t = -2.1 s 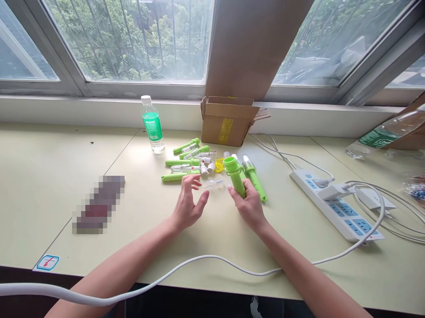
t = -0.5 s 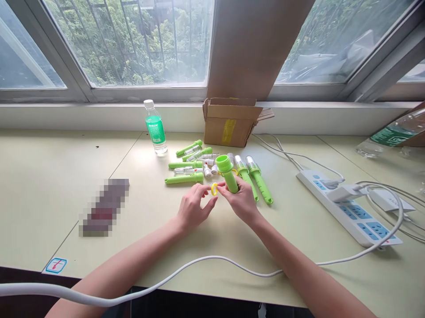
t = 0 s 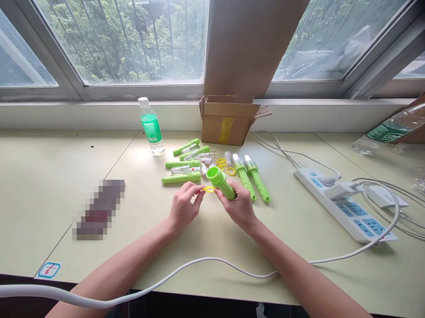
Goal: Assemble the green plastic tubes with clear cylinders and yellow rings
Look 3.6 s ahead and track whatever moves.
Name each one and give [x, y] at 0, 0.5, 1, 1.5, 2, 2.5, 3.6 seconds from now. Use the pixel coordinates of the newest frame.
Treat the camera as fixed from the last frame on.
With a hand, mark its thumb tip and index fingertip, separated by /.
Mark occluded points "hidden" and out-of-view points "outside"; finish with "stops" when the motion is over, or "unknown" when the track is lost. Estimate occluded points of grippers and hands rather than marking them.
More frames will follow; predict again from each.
green plastic tube: [222, 184] [220, 187] [222, 185] [212, 192] [199, 200] [197, 193] [218, 225]
yellow ring: [209, 189] [208, 191] [209, 189] [205, 193] [200, 198] [195, 204] hidden
left hand: [204, 194]/[206, 190] [204, 195]/[208, 193] [206, 195]/[207, 192] [214, 203]/[210, 199] [215, 204]/[211, 205] [207, 197]/[206, 195] [207, 234]/[210, 232]
right hand: [217, 191]/[222, 195] [217, 194]/[221, 198] [216, 194]/[223, 198] [218, 200]/[215, 200] [209, 209]/[206, 205] [206, 207]/[201, 196] [238, 287]/[220, 280]

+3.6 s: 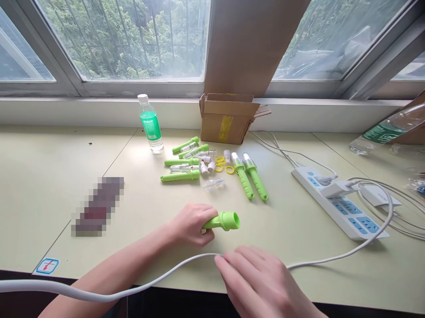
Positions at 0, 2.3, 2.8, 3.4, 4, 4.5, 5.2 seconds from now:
green plastic tube: [216, 222] [214, 206] [212, 206] [201, 187] [217, 202] [215, 202] [209, 193]
yellow ring: hidden hidden hidden hidden [202, 196] [195, 186] [195, 185]
left hand: [205, 231]/[208, 228] [202, 214]/[205, 213] [202, 215]/[206, 213] [206, 195]/[204, 199] [202, 196]/[209, 187] [200, 183]/[199, 187] [197, 182]/[198, 181]

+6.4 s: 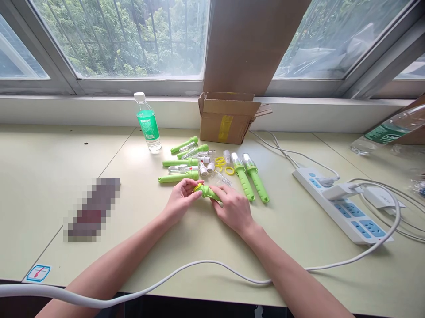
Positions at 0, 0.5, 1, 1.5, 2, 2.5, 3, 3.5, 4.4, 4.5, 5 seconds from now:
right hand: [214, 198]/[209, 187] [213, 198]/[209, 188] [213, 198]/[209, 188] [213, 197]/[211, 186] [213, 197]/[209, 186] [211, 197]/[208, 185] [212, 197]/[209, 187] [210, 199]/[211, 195] [208, 200]/[208, 198] stops

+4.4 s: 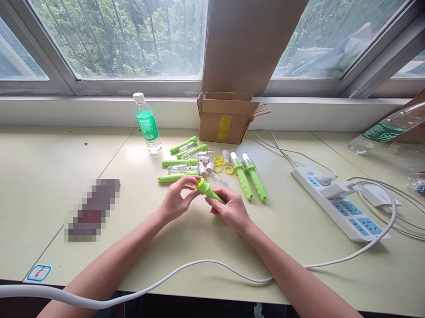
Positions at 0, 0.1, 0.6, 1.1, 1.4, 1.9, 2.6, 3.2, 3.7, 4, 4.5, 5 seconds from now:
green plastic tube: [213, 195] [213, 195] [213, 196] [214, 200] [214, 203] [216, 204] [213, 205] [216, 205] [215, 205] [217, 206] stops
right hand: [207, 200]/[207, 197] [207, 200]/[208, 198] [207, 199]/[208, 200] [209, 196]/[208, 202] [209, 198]/[205, 202] [204, 206]/[208, 198] [208, 197]/[207, 210] [206, 203]/[205, 201] [210, 197]/[206, 207] [207, 202]/[206, 197] [211, 197]/[207, 205] [205, 203]/[210, 202]

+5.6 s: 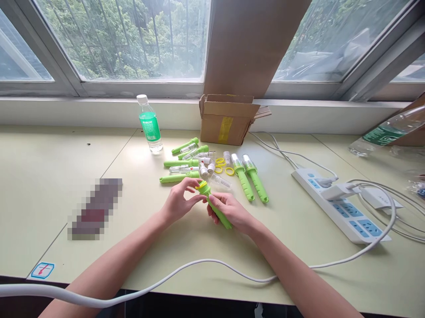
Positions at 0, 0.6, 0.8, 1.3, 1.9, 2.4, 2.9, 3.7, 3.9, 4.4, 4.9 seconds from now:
right hand: [210, 197]/[209, 210] [207, 202]/[212, 204] [208, 201]/[211, 205] [212, 194]/[209, 207] [209, 202]/[212, 202] [212, 197]/[210, 206] [208, 201]/[210, 202] [213, 196]/[211, 206] [213, 194]/[210, 205] [215, 192]/[209, 205] [208, 203]/[212, 202]

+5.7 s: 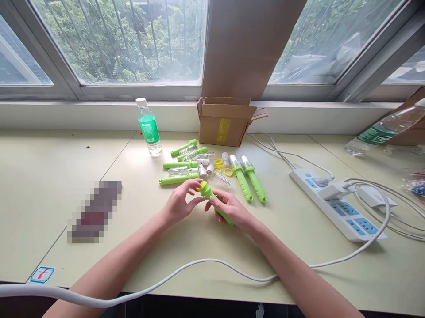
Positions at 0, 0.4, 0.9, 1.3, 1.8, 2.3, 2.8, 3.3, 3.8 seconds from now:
right hand: [210, 198]/[203, 199] [211, 200]/[206, 202] [210, 200]/[210, 201] [212, 197]/[206, 203] [211, 197]/[211, 205] [208, 201]/[212, 203] [211, 198]/[210, 208] [206, 208]/[209, 204] [208, 205]/[210, 203]

